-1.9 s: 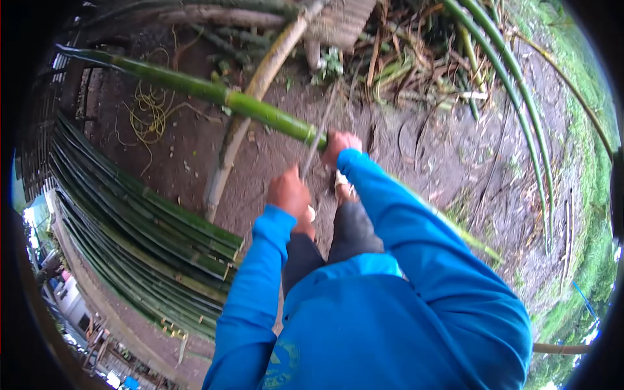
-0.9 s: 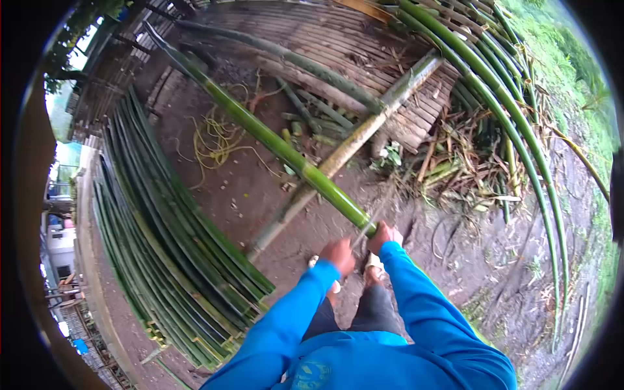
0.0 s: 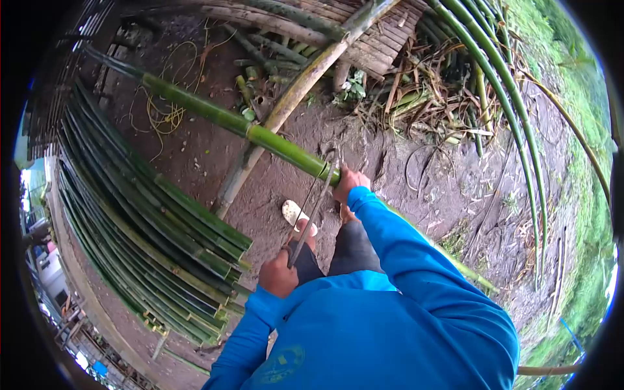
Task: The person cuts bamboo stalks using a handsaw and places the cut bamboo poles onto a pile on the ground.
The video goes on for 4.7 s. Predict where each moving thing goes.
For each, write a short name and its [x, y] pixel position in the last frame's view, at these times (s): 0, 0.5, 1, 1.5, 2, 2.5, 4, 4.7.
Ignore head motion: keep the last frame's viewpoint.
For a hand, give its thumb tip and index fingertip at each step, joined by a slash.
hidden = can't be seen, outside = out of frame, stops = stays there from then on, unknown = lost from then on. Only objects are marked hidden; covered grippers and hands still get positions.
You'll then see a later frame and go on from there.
bow handsaw: [314, 207] [310, 207] [328, 180] [335, 187] [332, 175] [318, 190] [224, 279] [163, 281]
green bamboo pole: [234, 123] [235, 125] [242, 126] [243, 116] [227, 137] [215, 140] [124, 177] [95, 299]
speckled green bamboo pole: hidden hidden hidden hidden hidden [357, 166] [324, 115] [324, 115]
left hand: [294, 257]/[291, 250] [289, 262]/[287, 253] [305, 233]/[301, 227] [317, 242]/[314, 236] [321, 229]/[316, 224] [318, 229]/[310, 223] [253, 343]/[250, 348] [224, 343]/[223, 352]
right hand: [339, 185]/[342, 174] [341, 185]/[344, 176] [344, 183]/[347, 172] [358, 172]/[362, 161] [346, 191]/[349, 179] [361, 176]/[366, 164] [309, 186]/[308, 166] [265, 243]/[261, 230]

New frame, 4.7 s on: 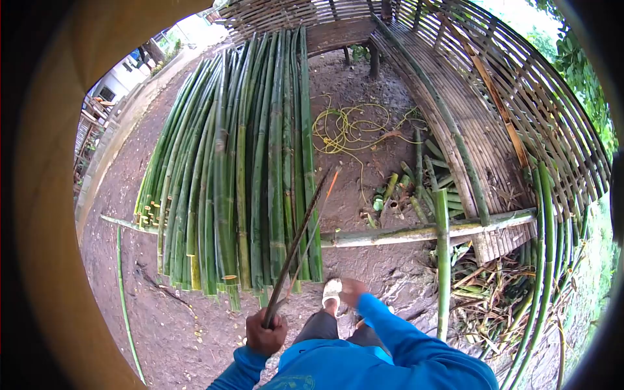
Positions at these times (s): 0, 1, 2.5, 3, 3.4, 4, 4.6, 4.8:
bow handsaw: [300, 244] [355, 265] [430, 178] [453, 188] [479, 227] [480, 226] [478, 240] [452, 247]
speckled green bamboo pole: [443, 263] [443, 244] [444, 141] [476, 198] [479, 190] [478, 185] [471, 198] [473, 200]
left hand: [283, 320]/[274, 324] [317, 306]/[312, 305] [414, 199]/[410, 197] [423, 216]/[418, 214] [448, 239]/[445, 235] [444, 236]/[444, 235] [448, 250]/[446, 247] [415, 256]/[413, 253]
right hand: [338, 293]/[341, 282] [442, 305]/[449, 298] [462, 303]/[481, 296] [479, 261]/[485, 256] [485, 254]/[487, 252] [483, 246]/[485, 245] [475, 260]/[476, 259] [475, 261]/[476, 260]

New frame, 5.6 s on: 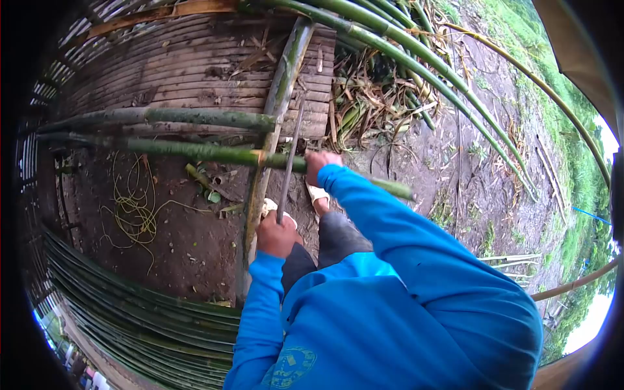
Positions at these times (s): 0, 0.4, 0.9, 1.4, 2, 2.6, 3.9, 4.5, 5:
bow handsaw: [291, 161] [280, 209] [289, 161] [280, 222] [286, 187] [277, 241] [281, 241] [284, 207] [284, 198]
speckled green bamboo pole: [229, 155] [226, 158] [190, 174] [160, 203] [157, 212] [143, 225] [184, 191] [192, 204] [197, 204]
left hand: [284, 219]/[281, 217] [278, 290]/[275, 291] [281, 226]/[280, 226] [272, 285]/[268, 279] [288, 245]/[280, 234] [275, 306]/[268, 297] [279, 292]/[272, 282] [281, 260]/[276, 253] [283, 256]/[278, 253]
right hand: [313, 175]/[312, 167] [312, 177]/[310, 171] [312, 180]/[309, 175] [309, 183]/[308, 173] [309, 189]/[311, 178] [306, 194]/[306, 185] [305, 208]/[305, 198] stops

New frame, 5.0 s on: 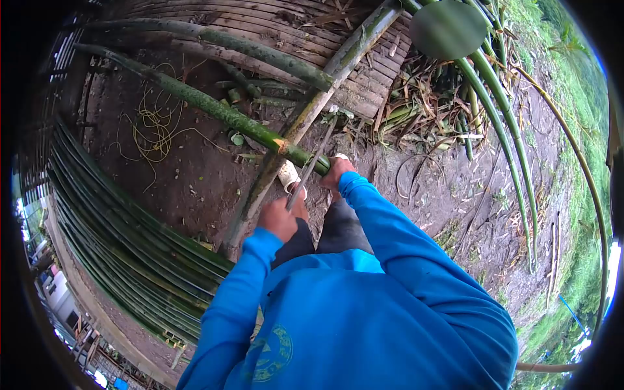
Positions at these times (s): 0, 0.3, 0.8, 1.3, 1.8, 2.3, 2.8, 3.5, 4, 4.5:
bow handsaw: [313, 161] [293, 207] [269, 224] [268, 260] [268, 292] [267, 297] [263, 301] [263, 297] [247, 229] [234, 186]
speckled green bamboo pole: [229, 116] [226, 111] [192, 68] [192, 68] [135, 98] [113, 138] [115, 243] hidden hidden hidden
short bamboo offcut: hidden hidden [409, 187] [551, 22] hidden hidden hidden hidden hidden hidden
long tapered green bamboo pole: [489, 107] [489, 107] [489, 107] [489, 107] [489, 107] [489, 107] [489, 107] [489, 107] [489, 107] [530, 96]
left hand: [288, 219]/[284, 215] [273, 254]/[270, 249] [270, 254]/[265, 247] [263, 274]/[258, 273] [289, 333]/[286, 333] [279, 332]/[277, 331] [278, 336]/[276, 333] [278, 323]/[274, 324] [243, 294]/[233, 295] [241, 246]/[234, 246]
right hand: [324, 181]/[327, 169] [319, 183]/[324, 173] [407, 197]/[412, 191] unknown

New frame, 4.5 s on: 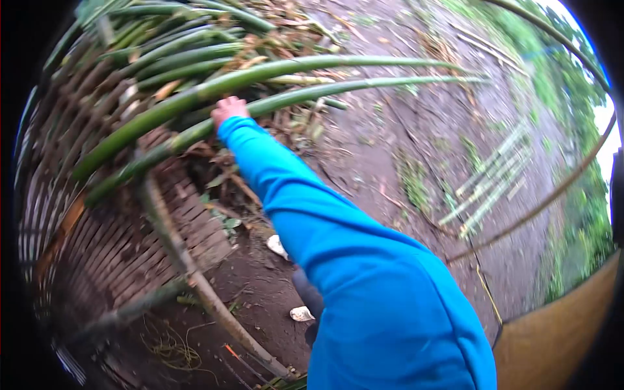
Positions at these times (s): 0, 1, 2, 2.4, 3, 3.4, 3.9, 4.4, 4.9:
bow handsaw: [239, 369] [237, 385] [226, 382] [195, 385] [190, 382] [194, 378] [214, 368] [215, 323] [216, 312]
long tapered green bamboo pole: [263, 105] [254, 357] [221, 321] [183, 340] [186, 338] [172, 365] [189, 329] [199, 320] [201, 311]
left hand: [280, 389]/outside outside outside outside outside [233, 389]/outside outside [251, 359]/[251, 365] [254, 351]/[254, 358]
right hand: [220, 118]/[220, 116] [285, 316]/[278, 309] [331, 233]/[326, 228] [312, 262]/[292, 243] [338, 241]/[330, 227] [308, 258]/[306, 246] [267, 260]/[266, 249] [268, 256]/[269, 248] [268, 254]/[268, 247]

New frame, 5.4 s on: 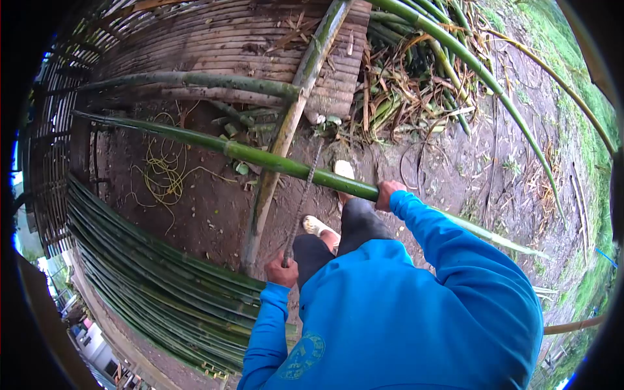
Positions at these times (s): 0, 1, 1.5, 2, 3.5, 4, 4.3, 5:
bow handsaw: [304, 200] [323, 193] [322, 193] [317, 209] [313, 219] [312, 235] [315, 202] [312, 276]
long tapered green bamboo pole: [297, 170] [259, 179] [252, 178] [247, 178] [235, 180] [235, 180] [234, 185] [207, 203]
left hand: [290, 260]/[287, 262] [309, 242]/[307, 237] [312, 246]/[309, 239] [307, 259]/[305, 253] [311, 264]/[308, 253] [306, 287]/[302, 281] [311, 248]/[308, 241] [313, 298]/[309, 292]
right hand: [384, 202]/[382, 197] [329, 206]/[332, 203] [330, 211]/[328, 201] [327, 209]/[328, 200] [328, 208]/[328, 199] [329, 209]/[327, 198] [331, 206]/[333, 196] [362, 165]/[365, 151]

